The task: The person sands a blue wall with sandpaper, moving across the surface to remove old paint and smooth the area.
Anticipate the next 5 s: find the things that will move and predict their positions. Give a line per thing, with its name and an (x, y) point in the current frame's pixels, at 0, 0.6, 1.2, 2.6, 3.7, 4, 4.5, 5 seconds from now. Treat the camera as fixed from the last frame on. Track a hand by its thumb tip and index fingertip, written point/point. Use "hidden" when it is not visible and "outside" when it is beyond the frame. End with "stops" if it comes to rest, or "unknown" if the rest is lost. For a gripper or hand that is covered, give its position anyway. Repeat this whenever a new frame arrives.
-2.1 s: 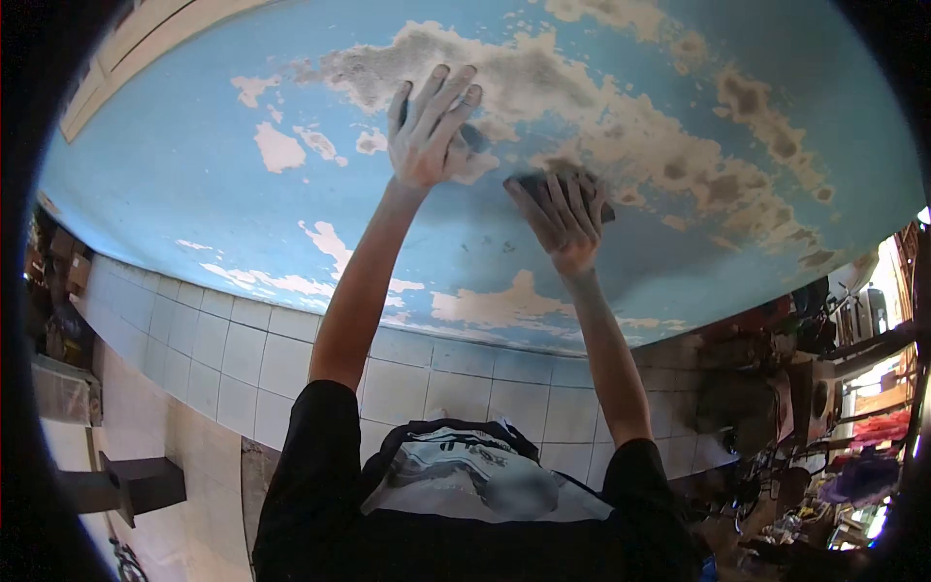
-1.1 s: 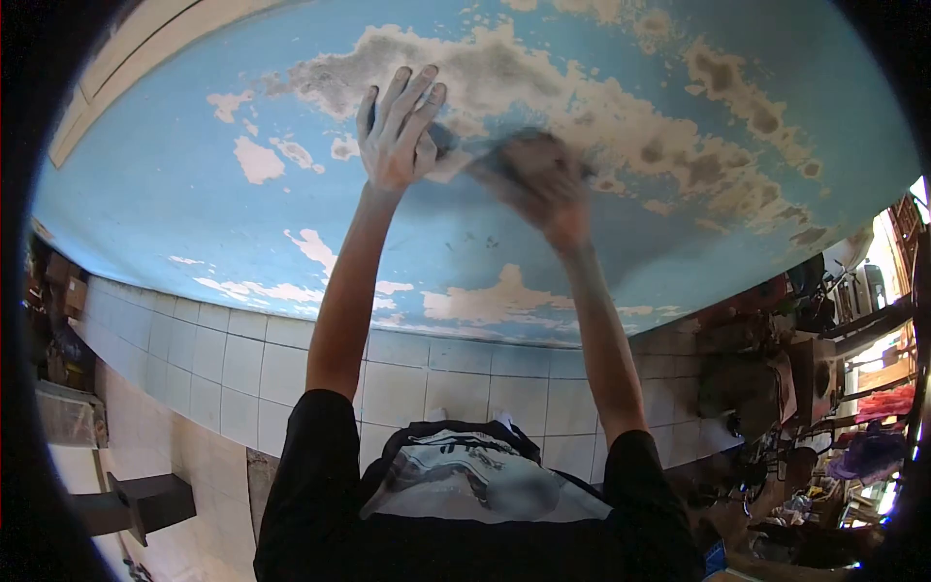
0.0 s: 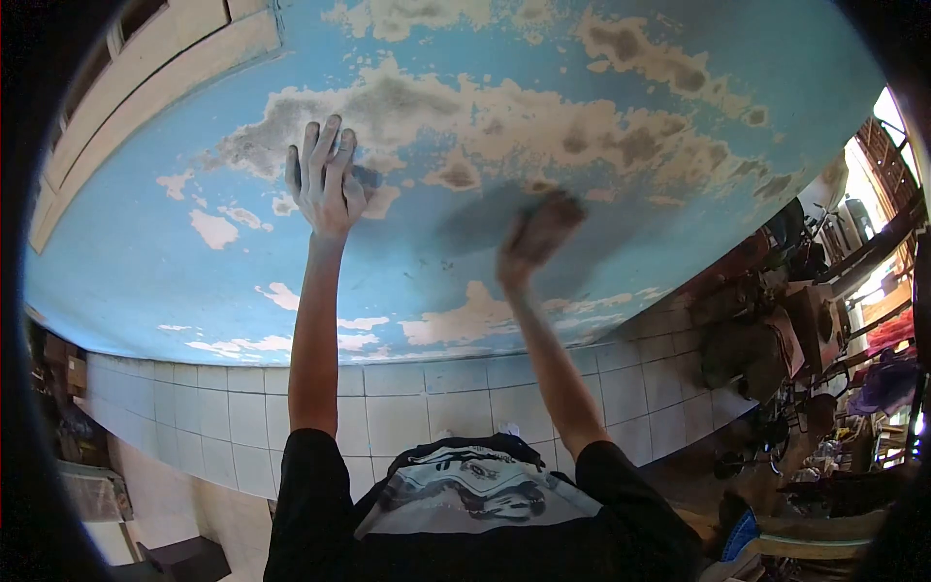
folded sheet of sandpaper: (550, 223) (498, 205) (437, 234) (434, 216) (606, 195) (585, 200) (644, 195) (654, 162)
left hand: (340, 165)/(353, 132) (341, 170)/(350, 135) (340, 167)/(350, 135) (338, 168)/(353, 140) (410, 169)/(423, 139) (478, 160)/(501, 126) (514, 133)/(519, 85) (521, 138)/(521, 88)
right hand: (524, 212)/(551, 198) (479, 239)/(487, 198) (429, 246)/(428, 214) (440, 230)/(435, 210) (583, 190)/(586, 166) (544, 210)/(585, 185) (617, 196)/(647, 178) (611, 166)/(648, 144)

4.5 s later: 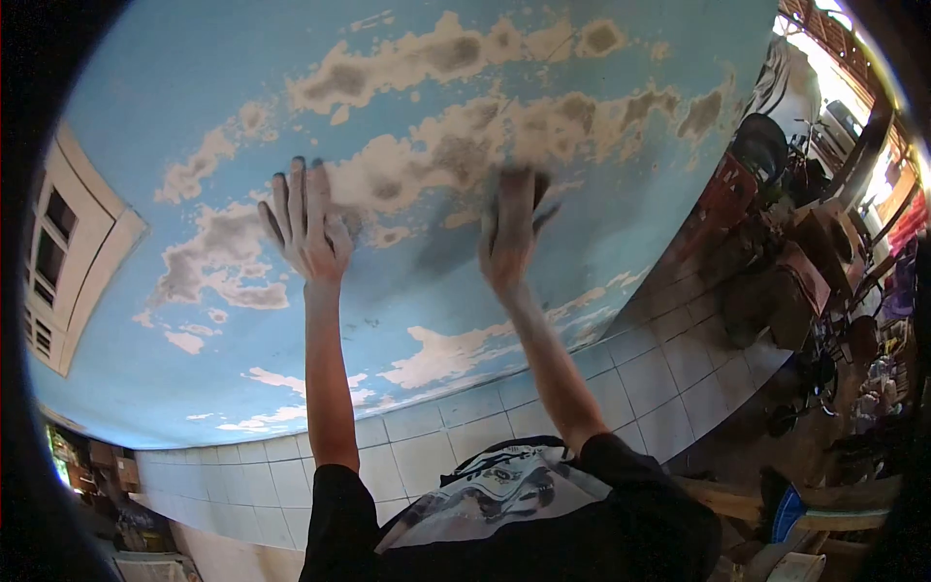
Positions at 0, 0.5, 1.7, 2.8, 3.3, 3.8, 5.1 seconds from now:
folded sheet of sandpaper: (521, 195) (513, 154) (473, 233) (482, 201) (345, 230) (471, 223) (390, 213)
left hand: (324, 209)/(309, 164) (328, 213)/(312, 166) (360, 228)/(364, 189) (464, 229)/(474, 200) (399, 240)/(375, 207) (446, 245)/(437, 214) (427, 226)/(403, 198)
right hand: (491, 208)/(515, 175) (465, 181)/(496, 139) (452, 263)/(451, 226) (582, 120)/(586, 123) (580, 124)/(579, 116) (577, 121)/(568, 110) (572, 125)/(550, 107)

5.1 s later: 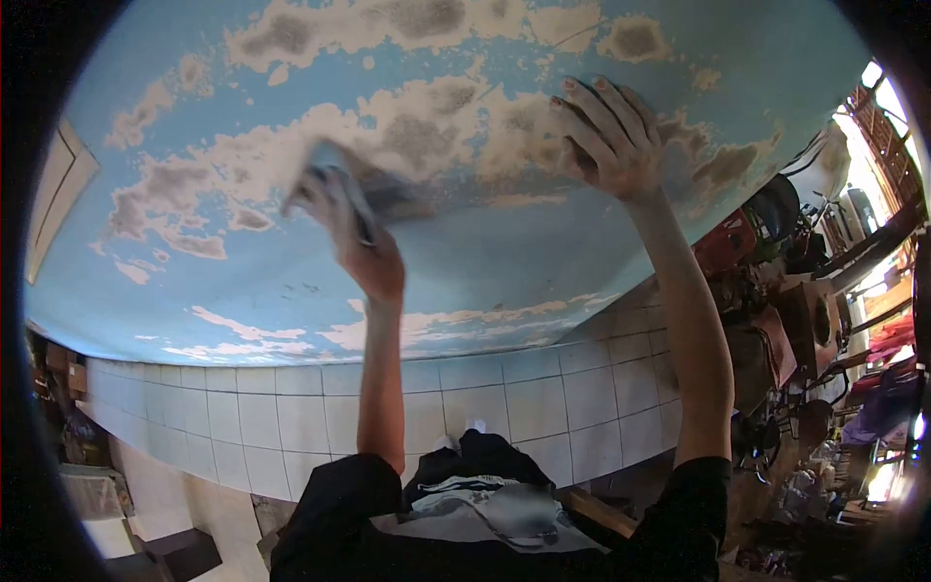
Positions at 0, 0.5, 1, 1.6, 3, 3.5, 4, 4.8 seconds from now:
folded sheet of sandpaper: (335, 186) (353, 174) (455, 213) (429, 193) (480, 155) (532, 154) (605, 218) (669, 167)
left hand: (374, 208)/(351, 173) (433, 199)/(418, 158) (439, 228)/(431, 192) (448, 219)/(449, 177) (504, 191)/(512, 152) (539, 191)/(554, 147) (608, 240)/(619, 215) (676, 199)/(691, 175)
right hand: (572, 133)/(549, 104) (578, 136)/(558, 107) (583, 134)/(557, 104) (625, 127)/(602, 87) (630, 133)/(607, 95) (719, 61)/(712, 14) (729, 37)/outside (724, 33)/outside

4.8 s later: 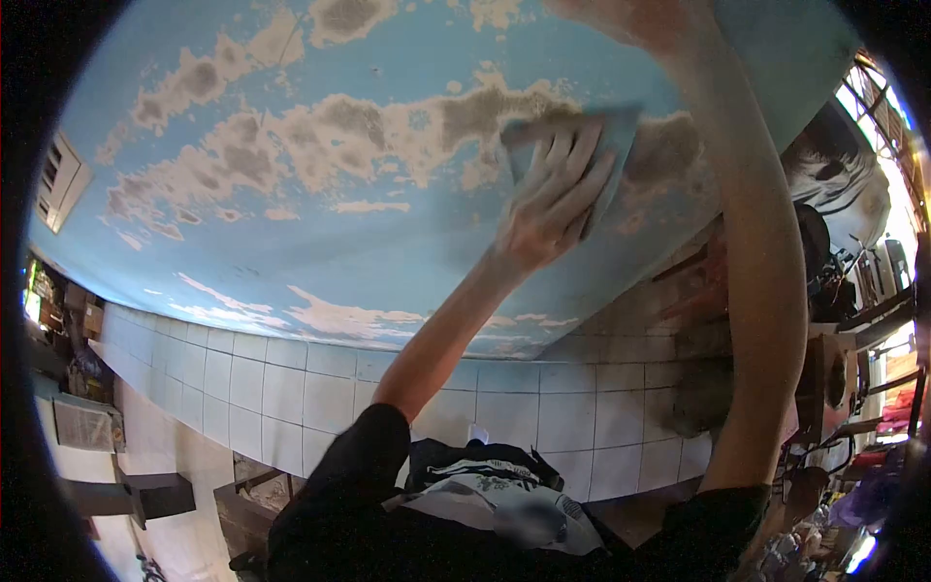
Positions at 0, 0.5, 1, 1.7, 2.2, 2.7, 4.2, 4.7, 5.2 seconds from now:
folded sheet of sandpaper: (572, 160) (592, 194) (607, 220) (423, 195) (479, 63) (464, 22) (437, 237) (507, 208) (541, 215)

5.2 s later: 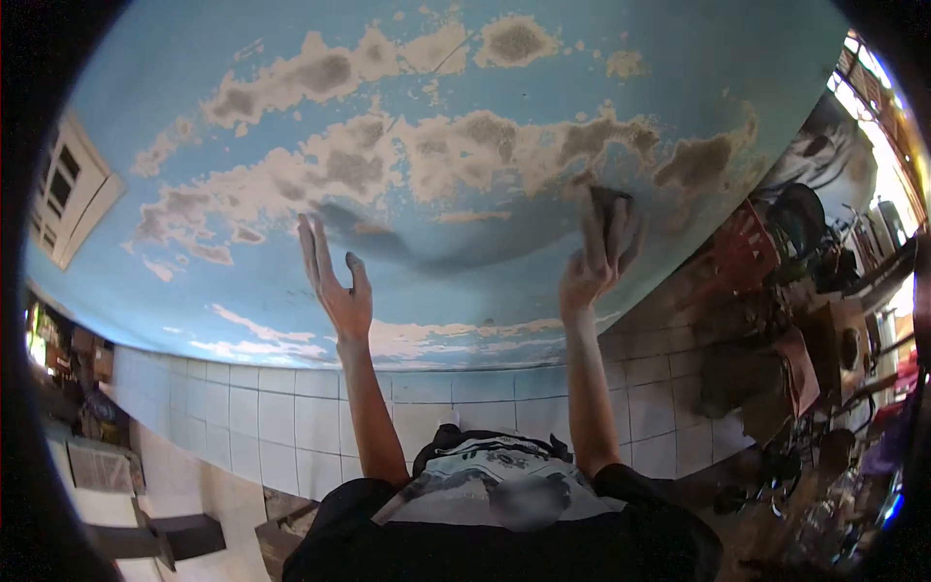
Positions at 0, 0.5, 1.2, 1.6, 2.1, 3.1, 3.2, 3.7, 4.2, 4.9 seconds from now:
folded sheet of sandpaper: (610, 217) (516, 230) (594, 247) (582, 236) (483, 224) (618, 232) (538, 235) (589, 228) (661, 252) (589, 236)
left hand: (344, 255)/(316, 217) (328, 216)/(299, 186) (329, 215)/(303, 185) (334, 220)/(317, 187) (369, 200)/(386, 173) (369, 201)/(373, 177) (369, 201)/(369, 174) (464, 187)/(483, 165) (449, 189)/(482, 174) (515, 177)/(556, 160)
right hand: (579, 229)/(586, 200) (502, 244)/(504, 222) (560, 256)/(577, 226) (557, 254)/(582, 226) (467, 244)/(470, 218) (597, 217)/(631, 210) (518, 227)/(560, 212) (569, 213)/(605, 202) (633, 231)/(651, 221) (568, 219)/(603, 196)

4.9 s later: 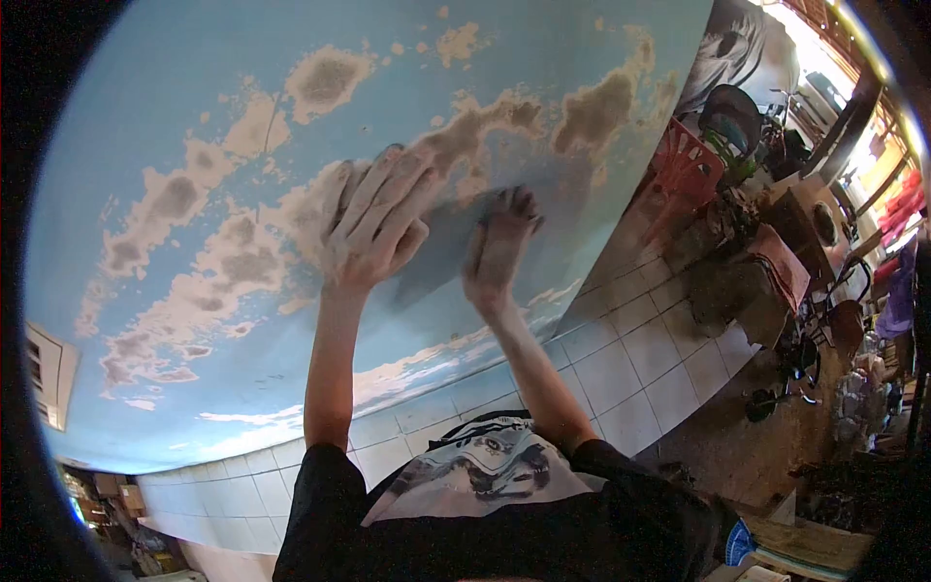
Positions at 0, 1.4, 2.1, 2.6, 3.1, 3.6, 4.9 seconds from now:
folded sheet of sandpaper: (508, 230) (267, 269) (198, 275) (66, 272) hidden hidden hidden
left hand: (400, 207)/(432, 175) (175, 328)/(162, 300) (134, 335)/(114, 309) (130, 343)/(112, 320) unknown
right hand: (480, 220)/(507, 183) (259, 290)/(237, 253) (210, 301)/(174, 278) (92, 301)/(57, 291) unknown

